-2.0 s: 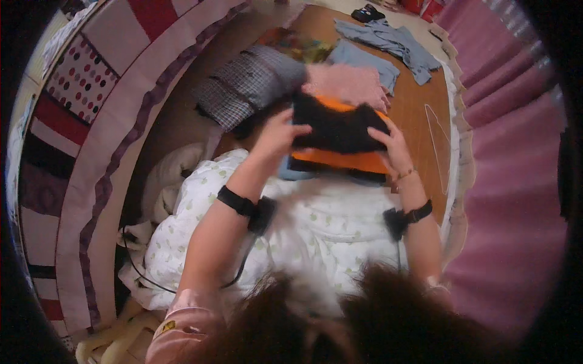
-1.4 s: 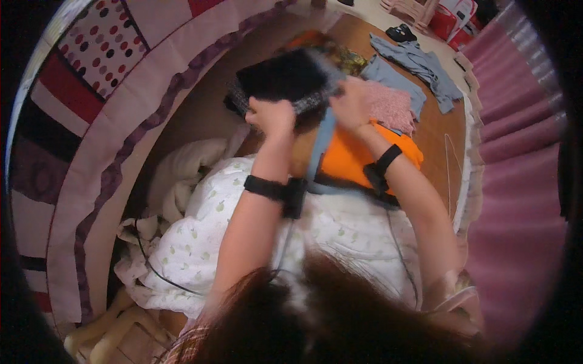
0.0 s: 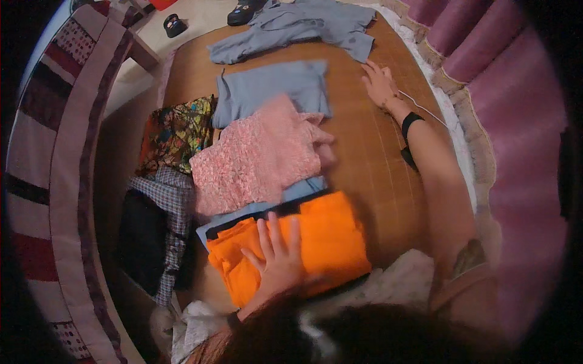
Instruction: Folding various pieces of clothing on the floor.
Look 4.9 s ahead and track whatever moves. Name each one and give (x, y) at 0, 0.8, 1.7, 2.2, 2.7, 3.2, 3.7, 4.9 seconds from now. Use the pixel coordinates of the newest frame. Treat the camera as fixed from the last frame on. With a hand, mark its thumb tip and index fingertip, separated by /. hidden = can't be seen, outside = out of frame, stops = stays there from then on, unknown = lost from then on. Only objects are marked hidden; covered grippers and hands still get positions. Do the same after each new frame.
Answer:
gray-blue shirt with black bows: (332, 25) (332, 25) (331, 22) (428, 60) (461, 348) (439, 301) (351, 327) (310, 355)
right hand: (364, 75)/(362, 63) (353, 86)/(352, 80) (359, 47)/(357, 43) unknown

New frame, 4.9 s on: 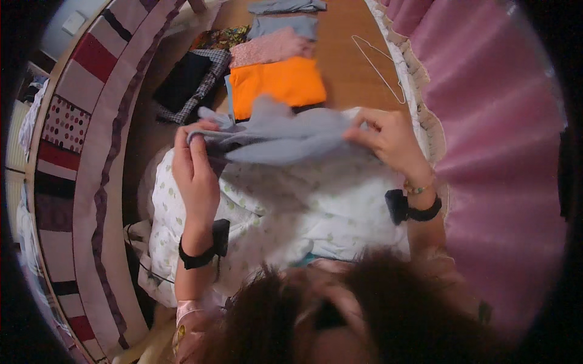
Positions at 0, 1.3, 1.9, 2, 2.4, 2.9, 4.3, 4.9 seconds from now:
gray-blue shirt with black bows: (282, 138) (278, 178) (305, 171) (300, 166) (286, 156) (284, 188) (308, 75) (296, 151)
left hand: (200, 130)/(212, 129) (243, 162)/(261, 150) (287, 183)/(290, 164) (281, 170)/(283, 158) (261, 166)/(262, 139) (239, 167)/(252, 160) (206, 133)/(198, 125) (295, 191)/(301, 170)
right hand: (346, 133)/(359, 132) (296, 169)/(289, 160) (333, 120)/(299, 128) (335, 126)/(308, 129) (329, 161)/(307, 149) (330, 190)/(300, 170) (392, 117)/(378, 98) (338, 177)/(340, 151)

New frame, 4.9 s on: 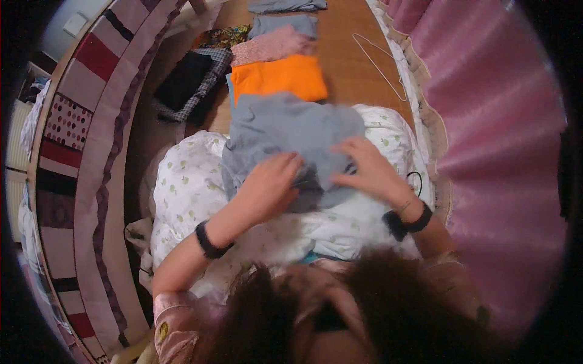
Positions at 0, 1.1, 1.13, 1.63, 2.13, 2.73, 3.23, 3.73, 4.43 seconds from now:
gray-blue shirt with black bows: (296, 146) (307, 142) (309, 140) (316, 147) (320, 145) (323, 146) (310, 158) (310, 171) (309, 156)
left hand: (296, 187)/(302, 165) (223, 180)/(218, 152) (228, 177)/(220, 149) (312, 205)/(306, 189) (303, 203)/(298, 185) (247, 186)/(258, 171) (236, 205)/(245, 194) (250, 234)/(264, 226) (216, 171)/(215, 163)
right hand: (339, 171)/(341, 145) (379, 136)/(380, 116) (374, 137)/(373, 117) (307, 198)/(293, 171) (329, 134)/(301, 128) (281, 192)/(268, 181) (361, 222)/(354, 214) (379, 207)/(368, 201) (387, 177)/(384, 167)

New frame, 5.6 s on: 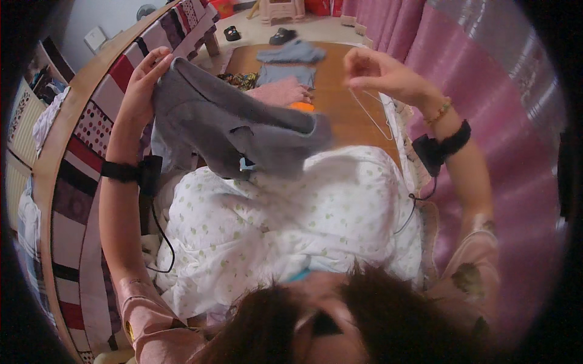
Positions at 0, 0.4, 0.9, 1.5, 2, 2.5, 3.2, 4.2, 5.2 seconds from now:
gray-blue shirt with black bows: (232, 123) (211, 133) (213, 149) (196, 161) (197, 178) (228, 119) (282, 84) (287, 222) (295, 212)
left hand: (167, 56)/(170, 50) (179, 59)/(184, 51) (169, 84)/(169, 80) (156, 101)/(156, 96) (139, 129)/(138, 127) (130, 89)/(134, 84) (181, 60)/(179, 56) (235, 231)/(234, 211) (233, 238)/(239, 231)
right hand: (351, 82)/(347, 72) (301, 134)/(277, 114) (271, 143)/(255, 136) (252, 198)/(244, 192) (246, 197)/(242, 191) (316, 57)/(310, 41) (399, 31)/(396, 25) (249, 183)/(244, 171) (273, 147)/(276, 146)

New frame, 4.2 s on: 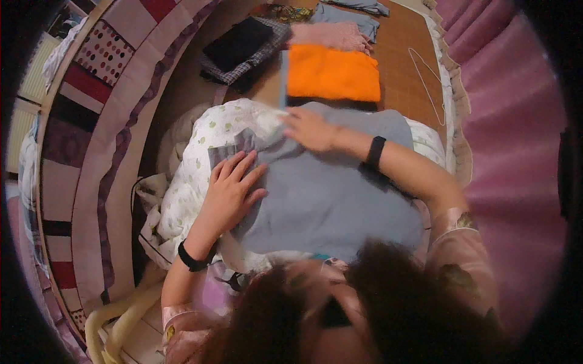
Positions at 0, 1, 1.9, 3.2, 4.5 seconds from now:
gray-blue shirt with black bows: (323, 187) (336, 178) (329, 179) (329, 174) (320, 177)
left hand: (261, 189)/(264, 164) (258, 199)/(269, 193) (246, 186)/(246, 177) (233, 161)/(215, 143) (234, 179)/(219, 174)
right hand: (285, 130)/(280, 113) (320, 92)/(322, 92) (312, 82)/(306, 62) (376, 109)/(376, 101) (325, 96)/(328, 92)

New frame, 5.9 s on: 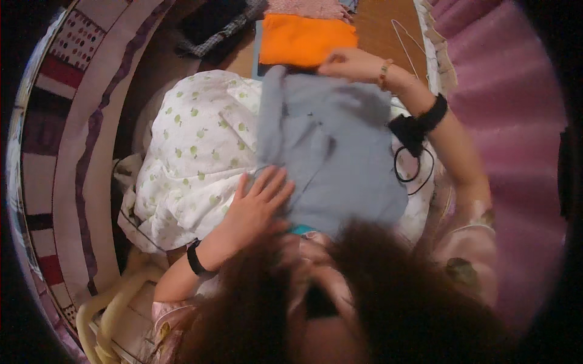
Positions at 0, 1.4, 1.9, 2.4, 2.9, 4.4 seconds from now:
gray-blue shirt with black bows: (328, 150) (306, 150) (305, 149) stops
left hand: (288, 215)/(292, 182) (294, 180)/(289, 175) (294, 204)/(287, 179) (265, 215)/(294, 178) (266, 199)/(278, 168) (265, 186)/(279, 160)
right hand: (322, 68)/(327, 65) (344, 65)/(353, 60) (342, 102)/(342, 87) (346, 213)/(316, 191) (306, 224)/(298, 182) (335, 182)/(334, 160)

